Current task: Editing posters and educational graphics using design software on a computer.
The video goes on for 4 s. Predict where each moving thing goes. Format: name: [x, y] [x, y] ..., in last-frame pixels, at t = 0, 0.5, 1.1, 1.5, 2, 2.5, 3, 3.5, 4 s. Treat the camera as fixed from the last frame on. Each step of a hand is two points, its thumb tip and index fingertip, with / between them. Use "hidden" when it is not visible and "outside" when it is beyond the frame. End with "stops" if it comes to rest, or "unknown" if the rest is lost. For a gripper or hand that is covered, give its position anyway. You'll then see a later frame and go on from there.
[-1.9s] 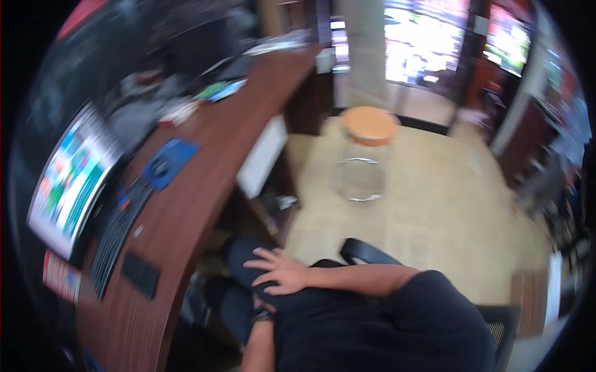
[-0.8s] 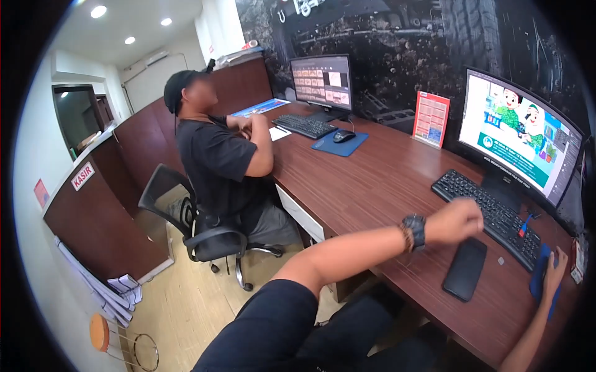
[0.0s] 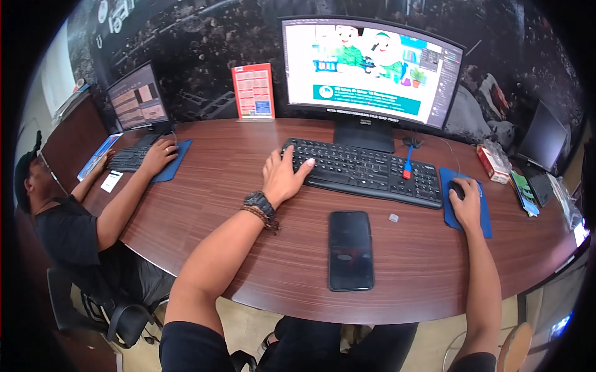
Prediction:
left hand: [310, 162]/[288, 146] [309, 166]/[291, 150] [326, 170]/[309, 152] [326, 165]/[311, 155] [295, 162]/[282, 143] [302, 168]/[284, 146] [307, 170]/[288, 148] [309, 169]/[287, 148] unknown

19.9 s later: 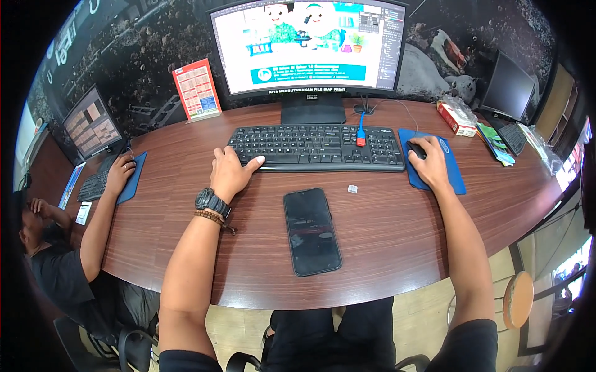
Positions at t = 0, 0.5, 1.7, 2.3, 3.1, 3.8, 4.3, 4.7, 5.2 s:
left hand: [262, 160]/[231, 155] [262, 160]/[231, 156] [262, 161]/[230, 153] [261, 158]/[231, 142] [262, 160]/[231, 142] [266, 157]/[235, 141] [263, 152]/[246, 148] stops
right hand: [413, 152]/[414, 141] [414, 152]/[414, 141] [405, 154]/[414, 135] [373, 163]/[369, 149] [360, 169]/[355, 156] [414, 144]/[418, 136] [414, 150]/[416, 139] stops

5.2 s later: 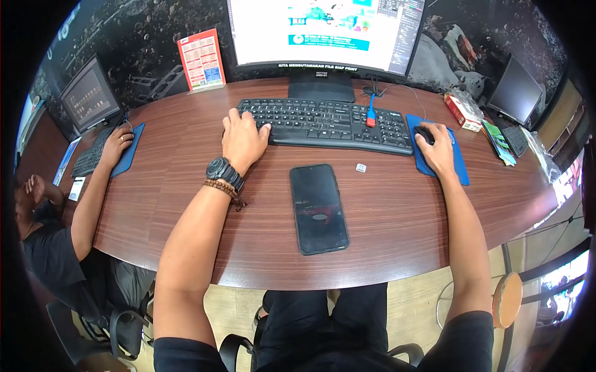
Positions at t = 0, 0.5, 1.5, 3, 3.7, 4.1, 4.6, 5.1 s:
left hand: [267, 127]/[251, 123] [278, 130]/[259, 113] [272, 130]/[251, 113] [282, 134]/[266, 119] [283, 133]/[267, 119] [283, 132]/[267, 118] [283, 133]/[267, 117] [275, 128]/[263, 113]

